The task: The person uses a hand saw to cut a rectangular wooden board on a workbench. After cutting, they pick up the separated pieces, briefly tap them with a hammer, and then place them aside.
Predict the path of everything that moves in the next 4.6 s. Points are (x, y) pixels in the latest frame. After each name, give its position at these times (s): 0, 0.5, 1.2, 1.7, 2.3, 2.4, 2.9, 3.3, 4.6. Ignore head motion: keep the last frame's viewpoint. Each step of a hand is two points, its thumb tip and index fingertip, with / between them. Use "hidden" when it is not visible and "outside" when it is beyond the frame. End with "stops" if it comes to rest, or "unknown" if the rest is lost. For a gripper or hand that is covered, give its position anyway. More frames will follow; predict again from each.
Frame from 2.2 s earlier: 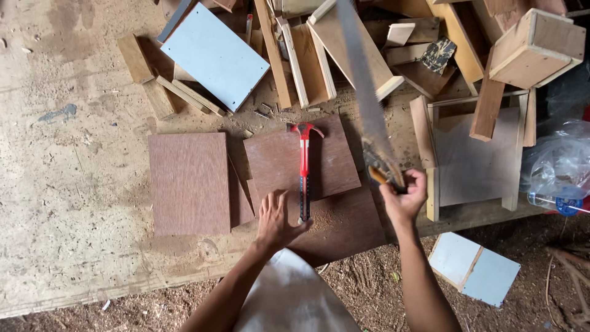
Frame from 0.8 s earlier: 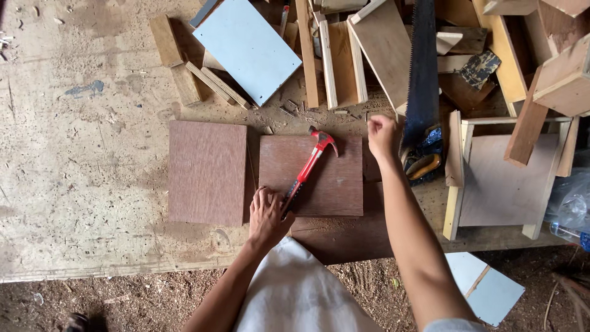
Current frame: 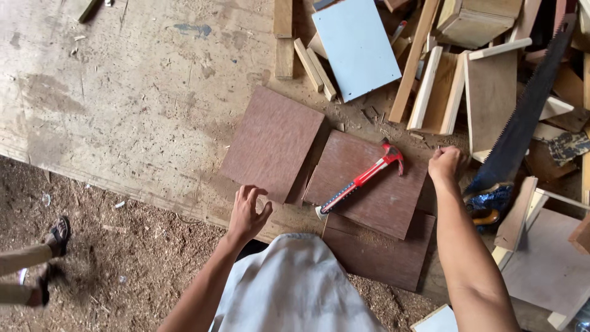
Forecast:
wide reddish plywood panel: (273, 144) (273, 144) (273, 144) (246, 156) (186, 148) (182, 149) (171, 141) (190, 138) (180, 148)
narrow reddish plywood panel: (309, 166) (309, 166) (309, 166) (309, 166) (275, 176) (268, 181) (251, 155) (246, 153) (245, 156)
left hand: (270, 203)/(265, 189) (272, 202)/(268, 192) (284, 224)/(277, 183) (253, 222)/(263, 189) (193, 214)/(186, 184) (187, 208)/(183, 183) (180, 201)/(188, 163) (190, 191)/(209, 167) (186, 196)/(191, 157)
right hand: (440, 150)/(440, 152) (432, 148)/(436, 150) (416, 167)/(418, 160) (321, 195)/(315, 198) (255, 184)/(284, 176) (259, 183)/(286, 178) (250, 162)/(271, 167) (245, 154)/(266, 159) (241, 157)/(261, 157)

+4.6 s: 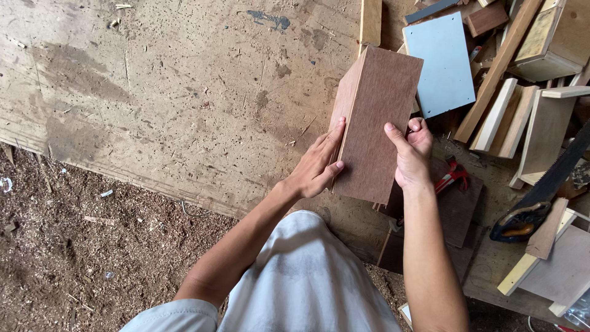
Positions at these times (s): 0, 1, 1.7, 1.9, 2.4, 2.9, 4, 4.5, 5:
wide reddish plywood panel: (343, 111) (336, 142) (336, 144) (333, 144) (334, 144) stops
narrow reddish plywood panel: (378, 125) (380, 133) (382, 132) (380, 131) (382, 130) (384, 130) (392, 132) stops
left hand: (340, 163)/(341, 121) (366, 61)/(374, 50) (368, 54)/(374, 59) (364, 49)/(374, 61) (367, 50)/(373, 61) (370, 50)/(371, 64) (379, 68)/(382, 52) stops
right hand: (388, 128)/(412, 130) (388, 139)/(410, 142) (388, 133)/(411, 135) (387, 134)/(409, 137) (388, 132)/(410, 136) (389, 132)/(411, 136) (393, 134)/(414, 139) (393, 133)/(414, 138) (394, 130)/(415, 134)

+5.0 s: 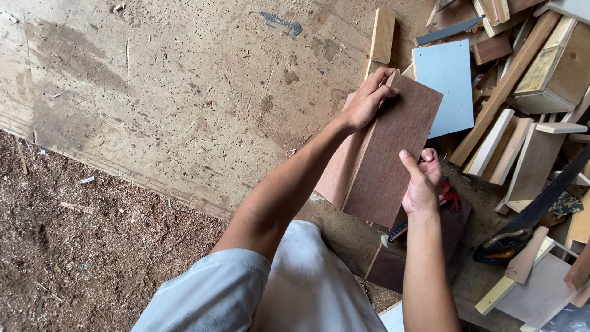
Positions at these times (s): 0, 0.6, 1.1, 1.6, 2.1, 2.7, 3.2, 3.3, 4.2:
wide reddish plywood panel: (343, 160) (345, 162) (362, 123) (368, 118) (396, 134) (390, 124) (379, 134) (379, 140) (394, 148)
narrow reddish plywood panel: (392, 150) (394, 152) (398, 149) (400, 147) (409, 148) (417, 173) (326, 159) (312, 151) (319, 147)
left hand: (393, 89)/(397, 75) (394, 95)/(398, 69) (382, 165)/(370, 112) (383, 157)/(375, 111) (381, 212)/(378, 152) (345, 169)/(355, 155) (297, 176)/(297, 182) (287, 170)/(284, 180) (354, 193)/(357, 186)
right hand: (405, 154)/(424, 159) (405, 155)/(426, 161) (407, 152)/(428, 158) (403, 144)/(425, 150) (413, 152)/(429, 160) (423, 171)/(434, 182) (365, 169)/(363, 174) (360, 176)/(357, 180) (365, 186)/(360, 180)

